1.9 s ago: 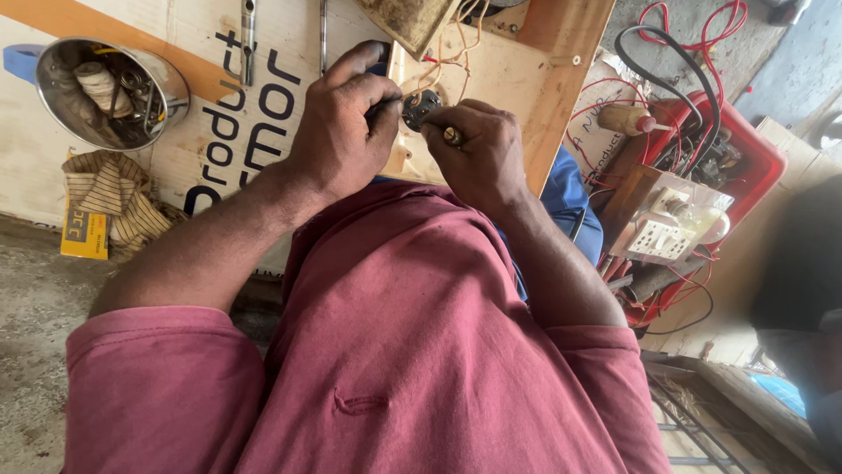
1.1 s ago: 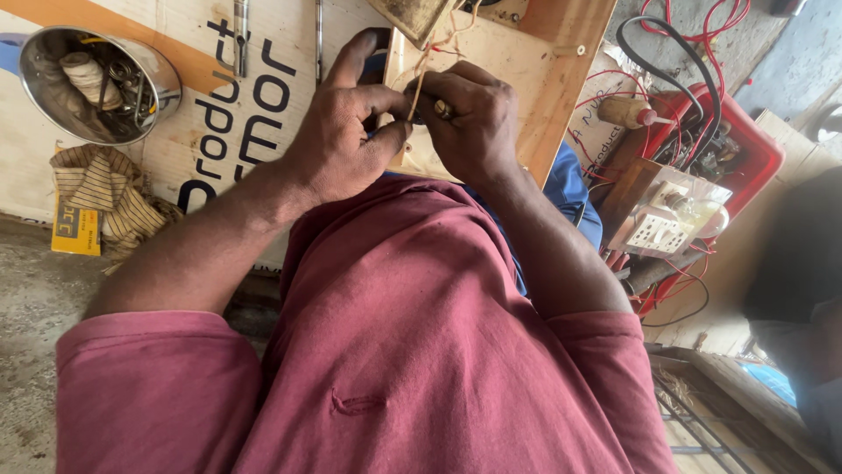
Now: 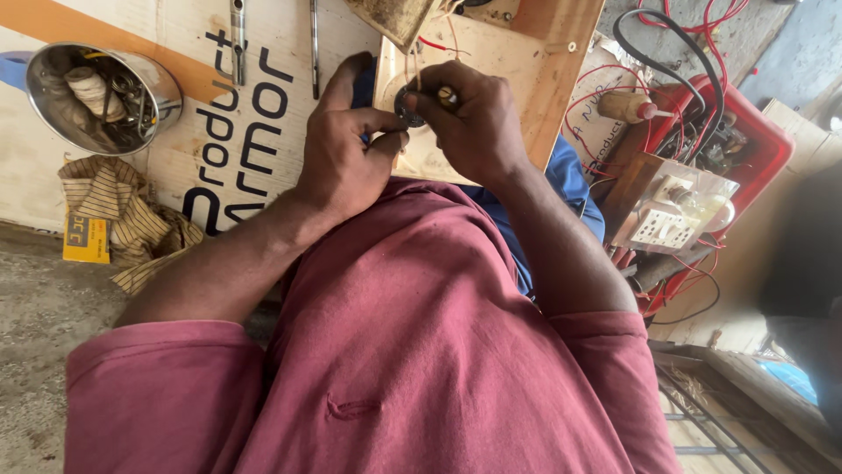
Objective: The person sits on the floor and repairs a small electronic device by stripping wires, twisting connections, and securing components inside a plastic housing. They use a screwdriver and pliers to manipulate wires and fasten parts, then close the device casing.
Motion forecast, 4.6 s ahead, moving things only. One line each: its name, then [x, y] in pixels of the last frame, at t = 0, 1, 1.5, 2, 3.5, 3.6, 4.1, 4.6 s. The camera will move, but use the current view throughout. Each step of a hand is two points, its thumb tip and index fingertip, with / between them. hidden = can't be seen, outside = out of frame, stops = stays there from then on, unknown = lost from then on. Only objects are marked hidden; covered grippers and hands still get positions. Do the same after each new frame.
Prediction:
cream plastic appliance housing: [489, 50] [483, 40] [488, 40] [489, 34] [517, 22] [517, 22] [514, 8] outside
small yellow-handled screwdriver: [446, 96] [435, 117] [430, 119] [460, 99] [522, 154] [523, 148] [668, 160] [597, 147]
thin cream wires: [416, 63] [400, 72] [403, 67] [382, 66] [464, 38] [476, 42] [484, 9] outside
left hand: [404, 137]/[403, 127] [378, 126]/[370, 114] [381, 116]/[375, 113] [364, 128]/[361, 130] [461, 151]/[498, 114] [486, 145]/[489, 139] [467, 91]/[462, 95] [505, 68]/[504, 63]
right hand: [411, 98]/[421, 88] [409, 109]/[410, 96] [407, 113]/[405, 104] [432, 105]/[432, 85] [489, 151]/[479, 138] [501, 143]/[493, 134] [628, 148]/[609, 141] [559, 172]/[563, 143]

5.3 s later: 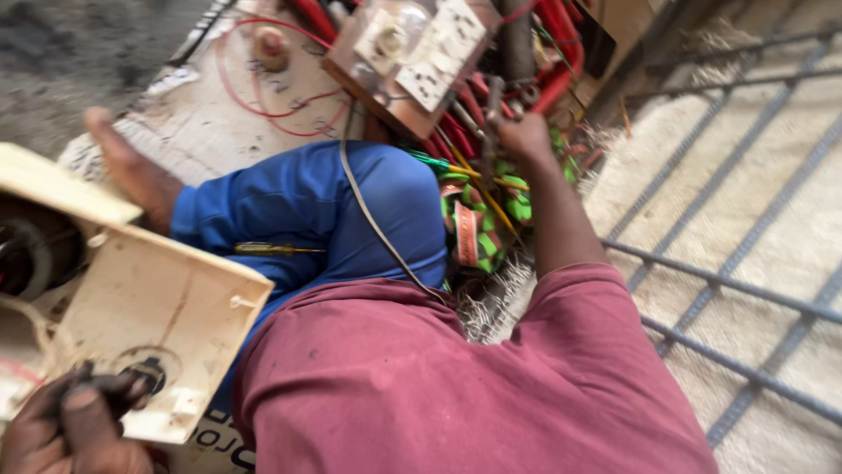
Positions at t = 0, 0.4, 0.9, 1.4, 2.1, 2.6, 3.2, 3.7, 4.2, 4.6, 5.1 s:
cream plastic appliance housing: [92, 296] outside [24, 360] stops
flat metal blade: [491, 125] [397, 174] [124, 314] [135, 316] [151, 319] [325, 23] [155, 275] [283, 74] [170, 294] [267, 84] [170, 229]
thin cream wires: [39, 336] [8, 311] [76, 352] [95, 351] [71, 338] [83, 344] [84, 331] [86, 326] [85, 329] [81, 341] [75, 343]
left hand: [79, 391]/[89, 384] [105, 328]/[114, 311] [179, 348]/[186, 337] [150, 365]/[156, 369] [169, 349]/[171, 350] [143, 369]/[150, 373] [184, 339]/[187, 340] [172, 338]/[178, 338] [174, 343]/[180, 347] [142, 371]/[151, 374] [178, 346]/[183, 350]
right hand: [498, 121]/[505, 126] [575, 104]/[568, 105] [169, 343]/[143, 295] [277, 135]/[287, 135] [195, 333]/[170, 308] [313, 72]/[319, 86] [201, 299]/[182, 258] [329, 134]/[321, 121] [216, 312]/[190, 292] [277, 125]/[258, 83] [206, 253]/[194, 212]

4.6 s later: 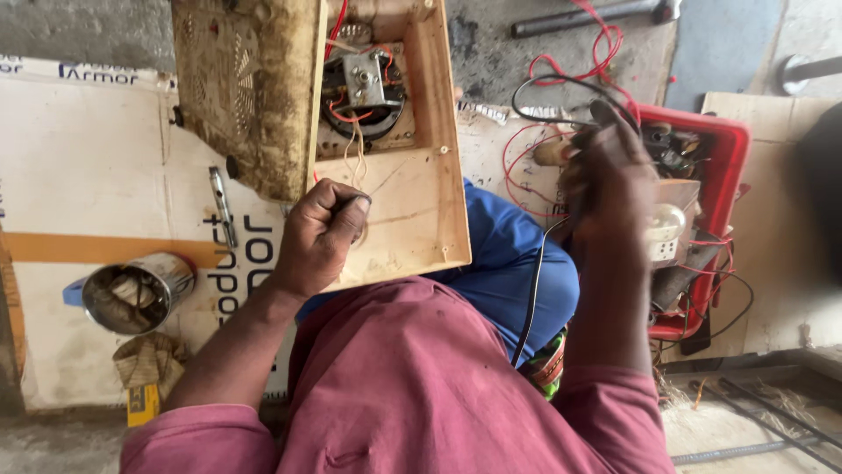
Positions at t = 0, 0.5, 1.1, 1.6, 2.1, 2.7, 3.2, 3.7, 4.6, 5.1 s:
flat metal blade: [608, 118] [452, 141] [480, 161] [467, 156] [444, 134] [683, 100] [474, 214] [636, 110] [478, 166] [741, 138]
thin cream wires: [357, 154] [357, 152] [364, 145] [371, 159] [369, 146] [375, 158] [365, 152] [361, 153] [382, 159] [367, 149]
left hand: [362, 205]/[362, 212] [400, 211]/[397, 216] [400, 207]/[398, 210] [413, 214]/[411, 213] [379, 188]/[384, 195] [400, 195]/[402, 206] [428, 208]/[425, 209] [404, 212]/[400, 215] [435, 217]/[432, 214] [408, 205]/[404, 205]
right hand: [588, 144]/[596, 113] [466, 174]/[464, 144] [495, 191]/[488, 163] [503, 191]/[502, 166] [467, 199]/[467, 149] [646, 120]/[638, 124] [500, 238]/[486, 211] [609, 142]/[595, 144] [491, 201]/[492, 173] [724, 172]/[710, 165]

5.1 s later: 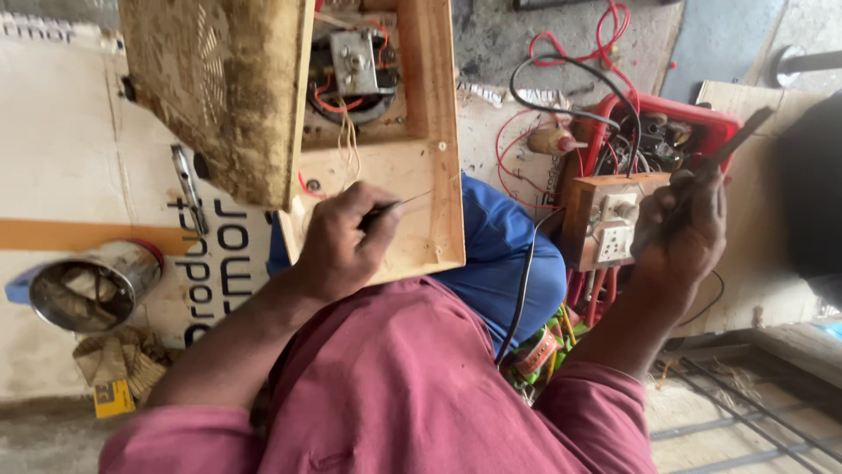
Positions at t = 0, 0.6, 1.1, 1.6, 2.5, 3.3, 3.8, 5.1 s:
flat metal blade: [734, 142] [443, 176] [742, 140] [427, 142] [450, 201] [505, 132] [472, 156] [472, 156]
thin cream wires: [349, 145] [348, 140] [352, 123] [353, 137] [350, 143] [348, 144] [332, 142] [337, 166]
left hand: [393, 206]/[389, 207] [404, 205]/[401, 205] [378, 194]/[374, 196] [405, 204]/[401, 206] [400, 211]/[396, 212] [341, 213]/[341, 192] [293, 226]/[294, 218] [306, 235]/[301, 217]
right hand: [714, 175]/[700, 167] [476, 205]/[440, 178] [704, 176]/[691, 165] [443, 182]/[444, 143] [487, 234]/[468, 193] [511, 142]/[513, 130] [337, 231]/[318, 199] [359, 206]/[348, 198]

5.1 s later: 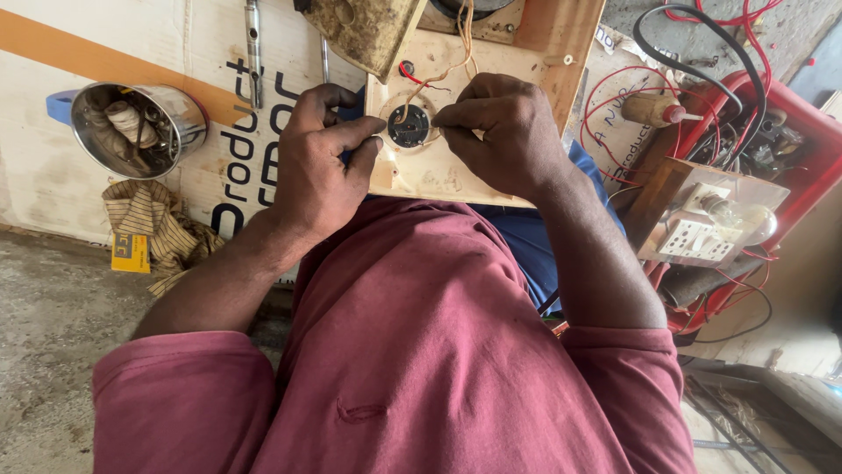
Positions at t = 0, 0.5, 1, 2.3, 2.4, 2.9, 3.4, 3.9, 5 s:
thin cream wires: [441, 75] [441, 73] [443, 73] [451, 64] [451, 64] [450, 60] [450, 62] [457, 39] [453, 62]
left hand: [378, 145]/[380, 123] [387, 148]/[385, 121] [387, 147]/[381, 129] [395, 156]/[395, 145] [400, 156]/[403, 148] [412, 137]/[415, 128] [397, 136]/[400, 139] [411, 134]/[402, 123] [399, 146]/[403, 127]
right hand: [449, 131]/[440, 117] [443, 125]/[434, 114] [426, 131]/[414, 109] [429, 130]/[418, 120] [429, 130]/[416, 117] [429, 132]/[414, 112] [435, 125]/[421, 113] [428, 125]/[430, 103] [427, 127]/[429, 117]

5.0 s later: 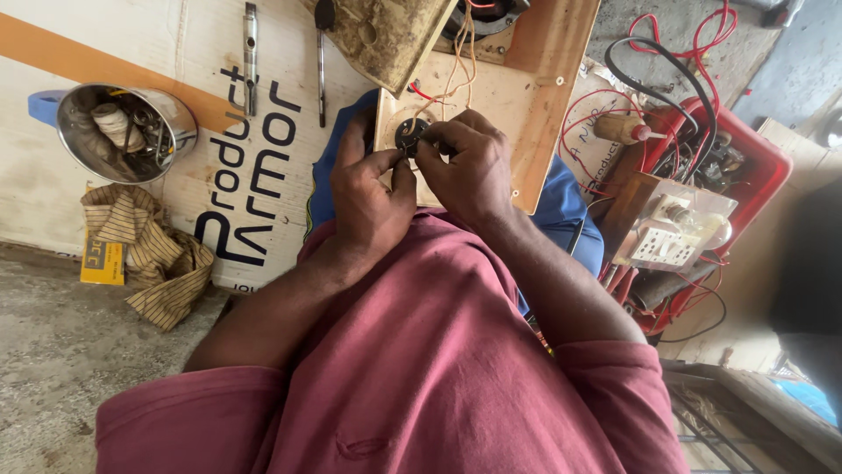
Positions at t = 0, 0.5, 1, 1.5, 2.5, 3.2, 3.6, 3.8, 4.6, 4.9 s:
left hand: [401, 162]/[405, 143] [404, 168]/[408, 151] [393, 152]/[395, 126] [394, 161]/[388, 153] [422, 160]/[426, 156] [418, 165]/[420, 153] [417, 170]/[413, 160] [415, 172]/[414, 163] [410, 147]/[404, 126] [400, 139]/[392, 129]
right hand: [427, 143]/[429, 134] [396, 145]/[394, 137] [424, 189]/[420, 164] [439, 158]/[441, 148] [437, 159]/[438, 147] [429, 157]/[419, 144] [430, 153]/[421, 142] [425, 145]/[416, 139] [420, 183]/[424, 155] [431, 169]/[427, 153]

